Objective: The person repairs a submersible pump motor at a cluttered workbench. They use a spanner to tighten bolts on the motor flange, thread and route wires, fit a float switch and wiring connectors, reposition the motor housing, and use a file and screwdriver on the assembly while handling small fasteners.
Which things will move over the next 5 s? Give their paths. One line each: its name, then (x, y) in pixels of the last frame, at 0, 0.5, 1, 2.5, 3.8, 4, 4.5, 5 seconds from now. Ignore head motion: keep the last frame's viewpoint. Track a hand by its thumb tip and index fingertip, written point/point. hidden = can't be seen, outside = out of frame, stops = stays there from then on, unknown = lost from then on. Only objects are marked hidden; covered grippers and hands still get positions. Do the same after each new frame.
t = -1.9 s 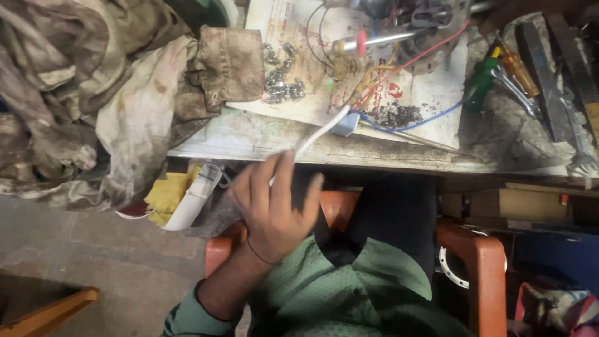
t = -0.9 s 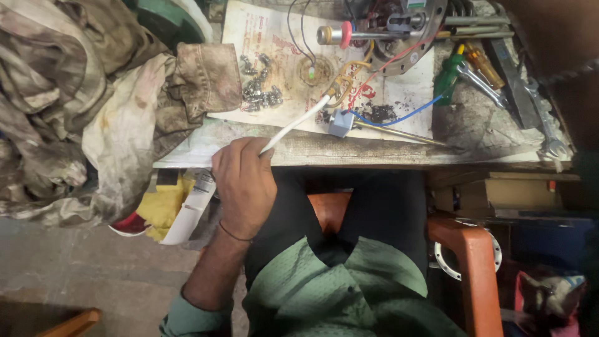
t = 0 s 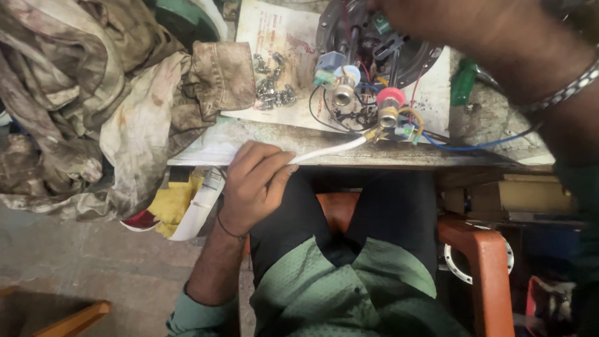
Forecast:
round metal flange assembly with pipes: (399, 39) (381, 41) (381, 41) (359, 43) (373, 53) (371, 49) (367, 38) (367, 39)
blue-grey thermostat with long rod and wires: (406, 129) (406, 129) (408, 128) (508, 103) (582, 66) (592, 61) (545, 108) (503, 113)
white power cable with yellow leads: (332, 150) (372, 161) stops
left hand: (292, 166)/(290, 155) (304, 178)/(305, 129) (380, 166)/(398, 119) (364, 133)/(378, 107) (374, 150)/(391, 131) (376, 145)/(390, 122) (381, 130)/(397, 101) (386, 131)/(382, 96)

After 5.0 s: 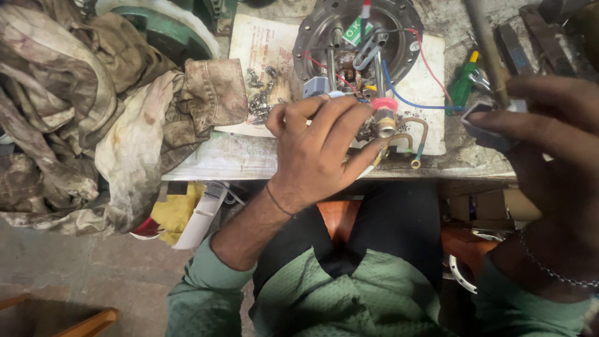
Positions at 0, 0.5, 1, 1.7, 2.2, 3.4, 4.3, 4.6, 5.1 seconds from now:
blue-grey thermostat with long rod and wires: (496, 126) (526, 115) (586, 74) (572, 99) (579, 106) (467, 122) (441, 121) (438, 124) (423, 107)
left hand: (382, 141)/(376, 107) (390, 142)/(364, 87) (381, 140)/(341, 84) (382, 140)/(342, 84) (376, 135)/(350, 84) (382, 135)/(366, 92) (374, 128)/(358, 98) (373, 124)/(358, 95) (374, 121)/(357, 92)
right hand: (491, 138)/(480, 111) (490, 132)/(512, 79) (563, 107)/(571, 83) (548, 112)/(537, 112) (541, 134)/(543, 120) (445, 171)/(443, 141) (449, 137)/(447, 87) (446, 136)/(448, 87) (423, 121)/(468, 13)

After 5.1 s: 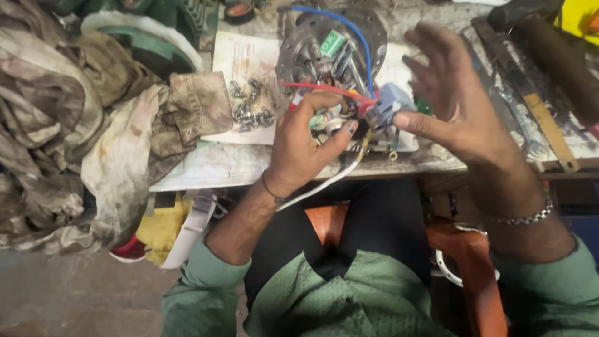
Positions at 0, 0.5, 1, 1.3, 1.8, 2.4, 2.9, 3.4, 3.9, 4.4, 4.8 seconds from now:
round metal flange assembly with pipes: (332, 60) (331, 58) (335, 59) (338, 62) (334, 58) (336, 58) (331, 63) (331, 63) (329, 69) (341, 73) (339, 69)
blue-grey thermostat with long rod and wires: (391, 106) (383, 86) (389, 87) (371, 53) (365, 52) (370, 69) stops
white power cable with yellow leads: (332, 180) (332, 180) (332, 180) (332, 180) (332, 180) (332, 180) (354, 164) (324, 194) stops
left hand: (352, 124)/(334, 99) (352, 125)/(333, 98) (358, 135)/(340, 107) (360, 136)/(342, 107) (363, 139)/(345, 100) (346, 136)/(334, 99) (345, 171)/(319, 122) (350, 175)/(314, 162) (320, 146)/(304, 106) (323, 143)/(323, 111) (316, 132)/(317, 87)
right hand: (395, 121)/(425, 24) (397, 107)/(387, 11) (384, 117)/(372, 4) (364, 81)/(374, 14) (376, 80)/(394, 19) (411, 144)/(423, 111) (391, 140)/(397, 123) (381, 139)/(388, 94) (343, 164)/(333, 137) (349, 170)/(344, 143) (400, 132)/(401, 105)

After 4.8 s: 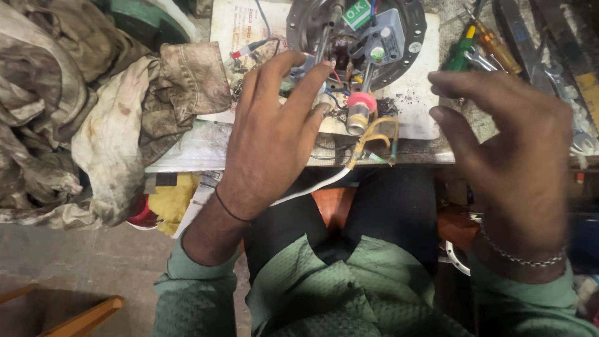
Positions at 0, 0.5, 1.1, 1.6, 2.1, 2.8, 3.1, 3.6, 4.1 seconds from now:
white power cable with yellow leads: (326, 183) (348, 171) (382, 156) (370, 159) (369, 158) (375, 145) (302, 175) stops
left hand: (324, 113)/(328, 61) (358, 175)/(344, 141) (366, 171)/(376, 141) (361, 169)/(364, 145) (363, 174)/(364, 139) (385, 196)/(373, 147) (346, 149)/(317, 105) (322, 129)/(279, 41) (285, 84)/(270, 60)
right hand: (420, 117)/(424, 85) (398, 158)/(411, 138) (400, 191)/(407, 165) (423, 157)/(425, 134) (400, 149)/(402, 136) (400, 144)/(401, 121) (387, 147)/(396, 109) (362, 148)/(381, 123) (357, 146)/(355, 119)

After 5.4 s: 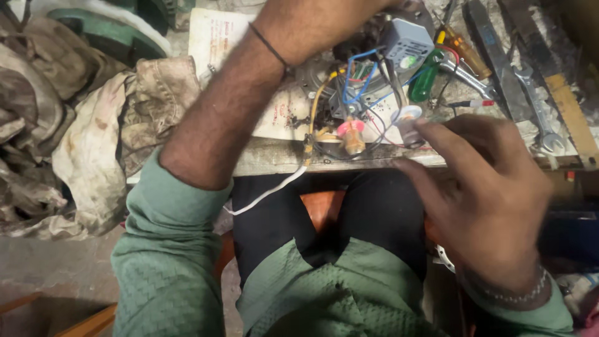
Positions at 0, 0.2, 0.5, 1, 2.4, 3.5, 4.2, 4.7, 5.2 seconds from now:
round metal flange assembly with pipes: (365, 62) (371, 61) (376, 56) (377, 55) (361, 61) stops
white power cable with yellow leads: (283, 184) (283, 184) (283, 184) (283, 184) (283, 184) (267, 167) (267, 178) stops
right hand: (400, 157)/(418, 122) (413, 154)/(425, 126) (414, 147)/(427, 121) (407, 164)/(436, 115) (497, 108)/(492, 70) (349, 180)/(341, 163) (335, 207)/(333, 192) (386, 222)/(400, 195) (555, 225)/(561, 227)

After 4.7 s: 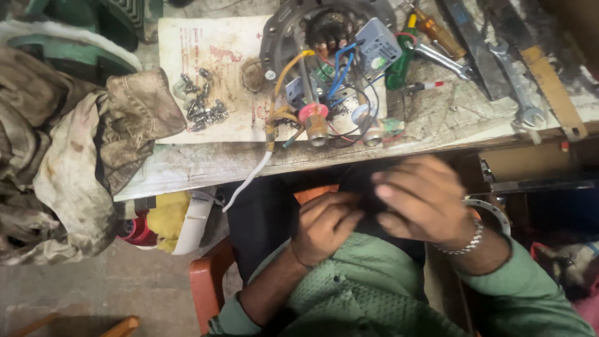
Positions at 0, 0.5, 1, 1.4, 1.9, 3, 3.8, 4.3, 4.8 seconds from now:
round metal flange assembly with pipes: (328, 54) (328, 54) (328, 54) (328, 54) (328, 54) (328, 54) (328, 54) (337, 46) (336, 46)
left hand: (359, 213)/(353, 208) (425, 218)/(423, 189) (422, 226)/(422, 187) (436, 199)/(480, 182) (531, 193)/(538, 151) (283, 256)/(334, 145) (332, 146)/(325, 103) (343, 150)/(345, 113) (361, 168)/(352, 94)
right hand: (376, 213)/(386, 184) (554, 196)/(560, 197) (504, 204)/(503, 206) (591, 291)/outside (540, 213)/(596, 197) (566, 164)/outside (428, 64)/(450, 33) (400, 54)/(417, 35) (408, 57)/(412, 27)

